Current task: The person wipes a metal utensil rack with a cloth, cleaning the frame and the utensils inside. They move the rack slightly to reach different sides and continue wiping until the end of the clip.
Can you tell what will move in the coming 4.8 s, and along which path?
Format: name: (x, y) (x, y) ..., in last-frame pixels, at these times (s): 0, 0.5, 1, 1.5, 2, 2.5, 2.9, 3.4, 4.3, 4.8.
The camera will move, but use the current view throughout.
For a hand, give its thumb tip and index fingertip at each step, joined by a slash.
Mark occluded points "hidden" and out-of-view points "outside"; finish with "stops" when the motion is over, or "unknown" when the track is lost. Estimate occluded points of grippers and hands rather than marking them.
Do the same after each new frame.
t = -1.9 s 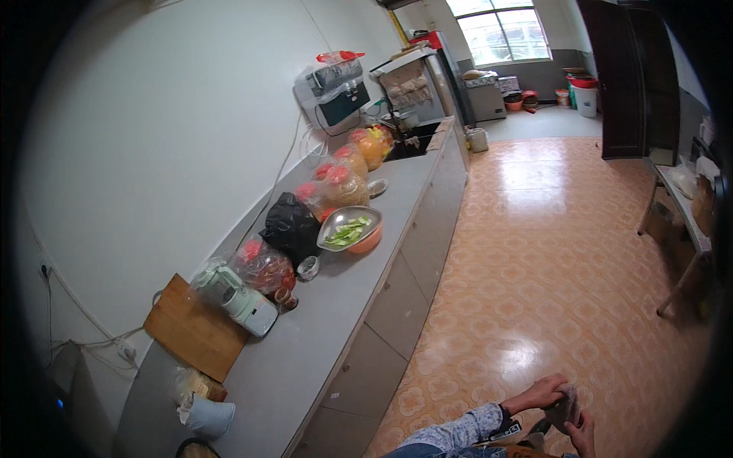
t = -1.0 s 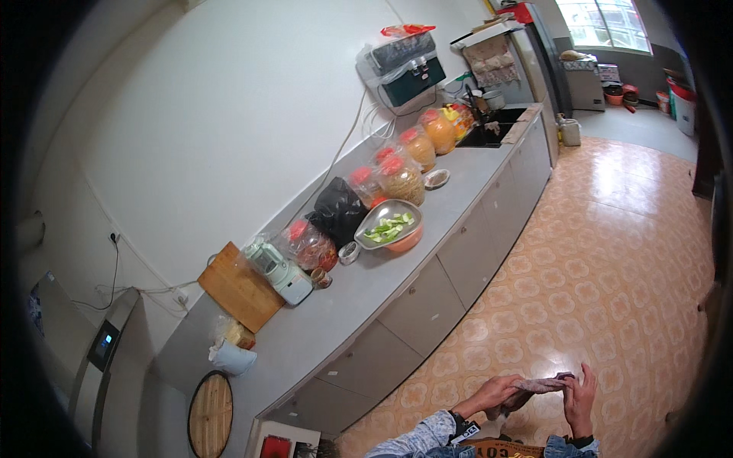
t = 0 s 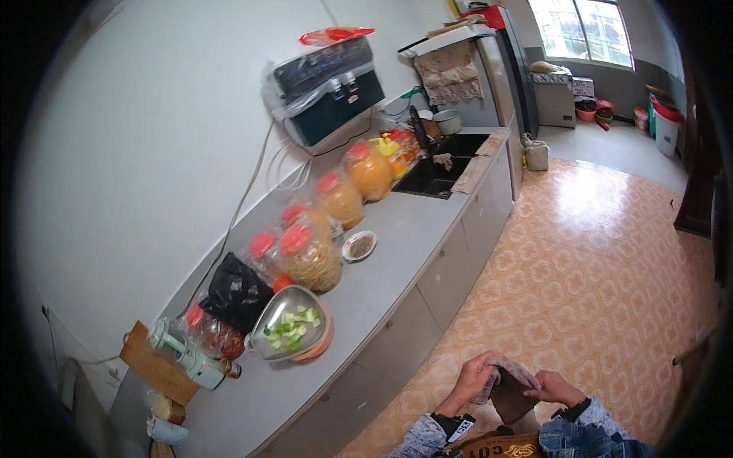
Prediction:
pink and maroon plaid cloth: (510, 387) (526, 288) (488, 213) (434, 163) (406, 173) (402, 160) (392, 155) (392, 159) (392, 159) (407, 151)
left hand: (491, 368)/(500, 357) (494, 278)/(497, 274) (468, 220)/(468, 216) (428, 186)/(424, 187) (403, 187)/(401, 188) (376, 154)/(376, 159) (375, 147)/(373, 151) (379, 154)/(378, 158) (379, 153)/(376, 156) (385, 157)/(385, 163)
right hand: (522, 397)/(530, 389) (546, 283)/(536, 281) (495, 193)/(485, 187) (442, 153)/(436, 144) (410, 162)/(402, 164) (404, 160)/(395, 157) (396, 155)/(387, 151) (395, 157)/(385, 155) (395, 158)/(386, 155) (413, 149)/(400, 149)

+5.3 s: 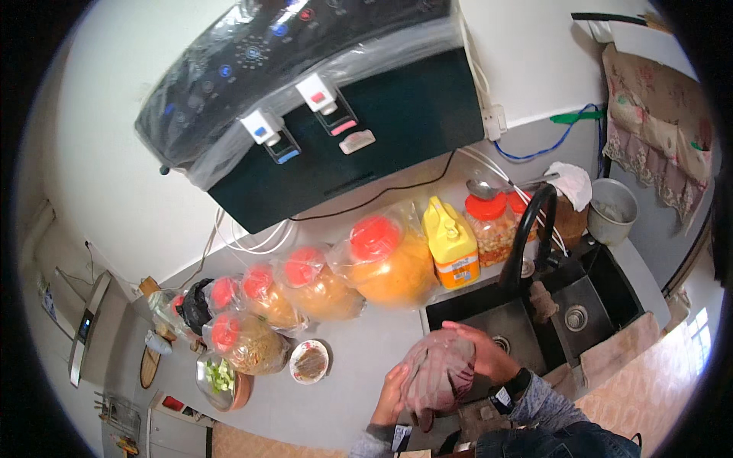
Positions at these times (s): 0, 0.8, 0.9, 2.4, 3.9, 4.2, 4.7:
pink and maroon plaid cloth: (436, 373) hidden hidden outside hidden (148, 457) hidden
left hand: (407, 367)/(418, 360) (272, 433)/(279, 425) (262, 436)/(269, 428) outside (150, 445)/(153, 444) (142, 455)/(144, 453) (131, 439)/(133, 438)
right hand: (452, 355)/(445, 339) (277, 445)/(276, 441) (270, 454)/(269, 450) outside (148, 457)/(150, 457) (138, 453)/(139, 453) (126, 434)/(126, 435)

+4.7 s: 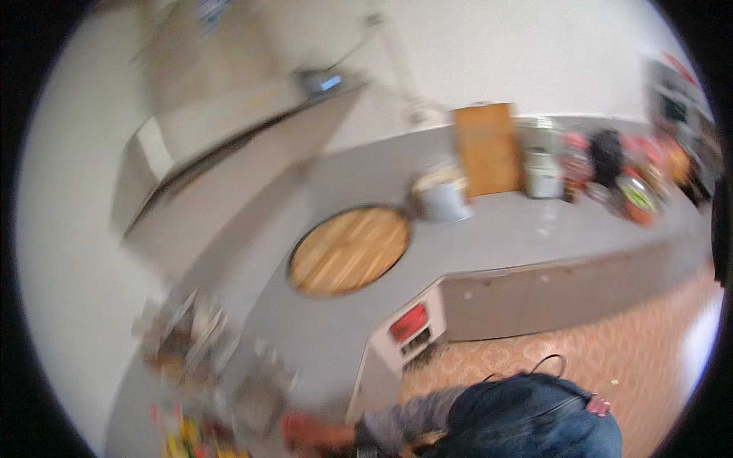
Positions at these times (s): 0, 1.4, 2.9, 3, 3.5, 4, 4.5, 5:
pink and maroon plaid cloth: hidden (298, 417) (301, 431) (298, 433) (303, 431) (302, 430) (291, 425) (279, 414)
metal utensil rack: (218, 366) (233, 350) (244, 357) (245, 358) (240, 358) stops
left hand: (310, 435)/(314, 430) (266, 419)/(268, 419) (273, 425)/(277, 424) (274, 426)/(278, 425) (268, 423)/(267, 420) stops
right hand: (297, 422)/(290, 427) (260, 401)/(253, 391) (271, 414)/(265, 411) (270, 411)/(265, 408) (279, 413)/(273, 411) (278, 413)/(273, 412) (264, 410)/(265, 410) (248, 392)/(250, 386)

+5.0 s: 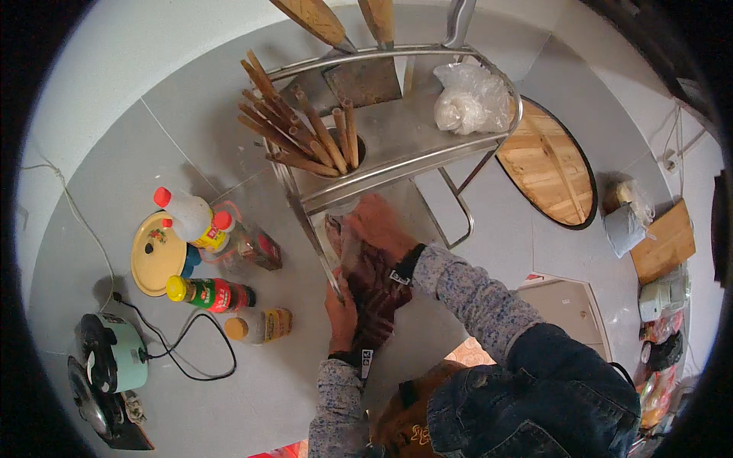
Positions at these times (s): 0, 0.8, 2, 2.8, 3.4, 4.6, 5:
pink and maroon plaid cloth: (369, 281) (367, 299) (365, 308) (371, 313) (367, 315) (380, 307) (353, 267)
metal utensil rack: (384, 166) (366, 173) (352, 173) (359, 176) (355, 175) (363, 172) (354, 168)
left hand: (343, 281)/(340, 270) (343, 284)/(338, 271) (343, 287)/(332, 271) (343, 288)/(325, 272) (341, 290)/(332, 279) (357, 294)/(341, 274) (347, 292)/(346, 284)
right hand: (348, 221)/(353, 213) (333, 223)/(333, 214) (312, 238)/(312, 231) (324, 272)/(324, 269) (326, 254)/(324, 249) (336, 292)/(333, 281) (296, 264)/(299, 244)

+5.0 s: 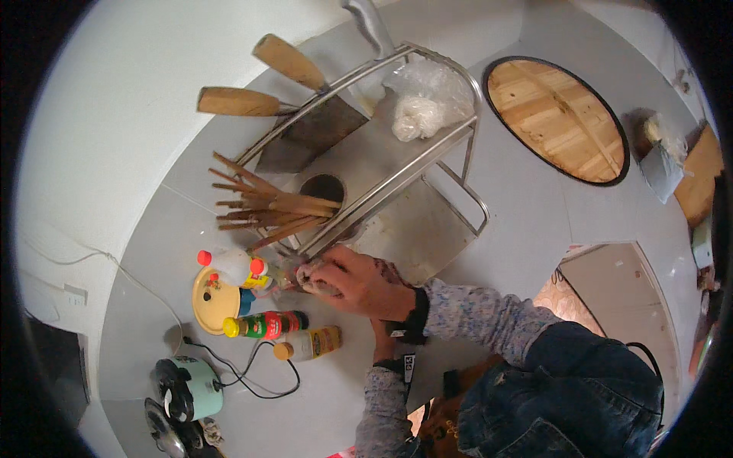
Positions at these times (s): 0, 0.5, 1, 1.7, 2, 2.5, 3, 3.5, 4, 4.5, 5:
pink and maroon plaid cloth: (372, 284) (393, 294) (395, 301) (396, 299) (401, 296) (397, 294) (408, 265) (398, 250) (409, 258) (469, 251) (490, 250)
metal utensil rack: (372, 183) (363, 185) (356, 191) (358, 189) (354, 187) (361, 184) (365, 184) (364, 181) (365, 177) (370, 182) (370, 184)
left hand: (391, 299)/(390, 291) (385, 302)/(386, 294) (379, 312)/(374, 299) (379, 307)/(382, 304) (380, 310)/(367, 297) (342, 279)/(347, 270) (343, 278)/(340, 274) (335, 277)/(337, 268) (342, 275)/(343, 281) (345, 274)/(344, 275) (338, 276)/(338, 279)
right hand: (323, 290)/(319, 274) (369, 257)/(369, 251) (324, 264)/(320, 256) (360, 271)/(361, 267) (340, 223)/(335, 212) (343, 228)/(336, 208) (393, 172)/(396, 168) (329, 230)/(327, 208) (400, 185)/(401, 182) (477, 198)/(478, 187) (469, 217)/(474, 213)

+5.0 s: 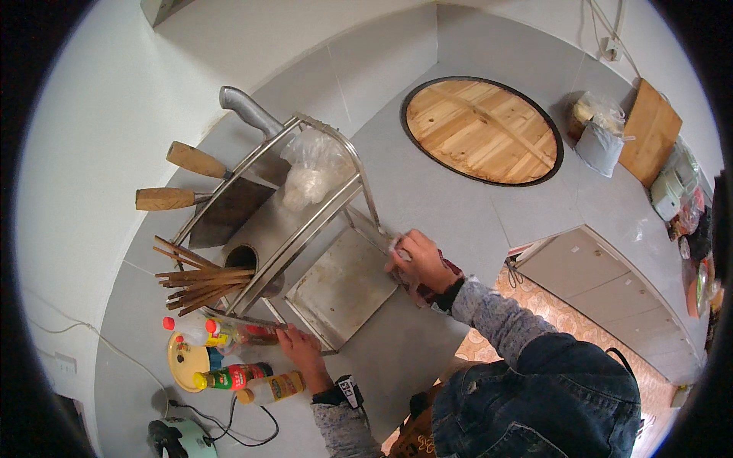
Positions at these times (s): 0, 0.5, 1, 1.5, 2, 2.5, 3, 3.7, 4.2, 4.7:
pink and maroon plaid cloth: (419, 277) (425, 284) (419, 234) (421, 247) (404, 238) (419, 244) (412, 244) (394, 239) (406, 237) (418, 252)
left hand: (287, 326)/(288, 328) (291, 323)/(293, 323) (400, 246)/(382, 236) (397, 248)/(385, 243) (406, 243)/(387, 235) (403, 242)/(384, 239) (405, 242)/(381, 236) (417, 248)/(410, 233) (413, 240)/(387, 227) (415, 247)/(392, 236)
right hand: (392, 252)/(396, 247) (420, 275)/(421, 270) (374, 204)/(372, 204) (340, 206)/(335, 203) (370, 218)/(368, 219) (373, 210)/(374, 208) (354, 211)/(349, 201) (379, 215)/(368, 210) (386, 218)/(378, 205) (396, 241)/(385, 238)

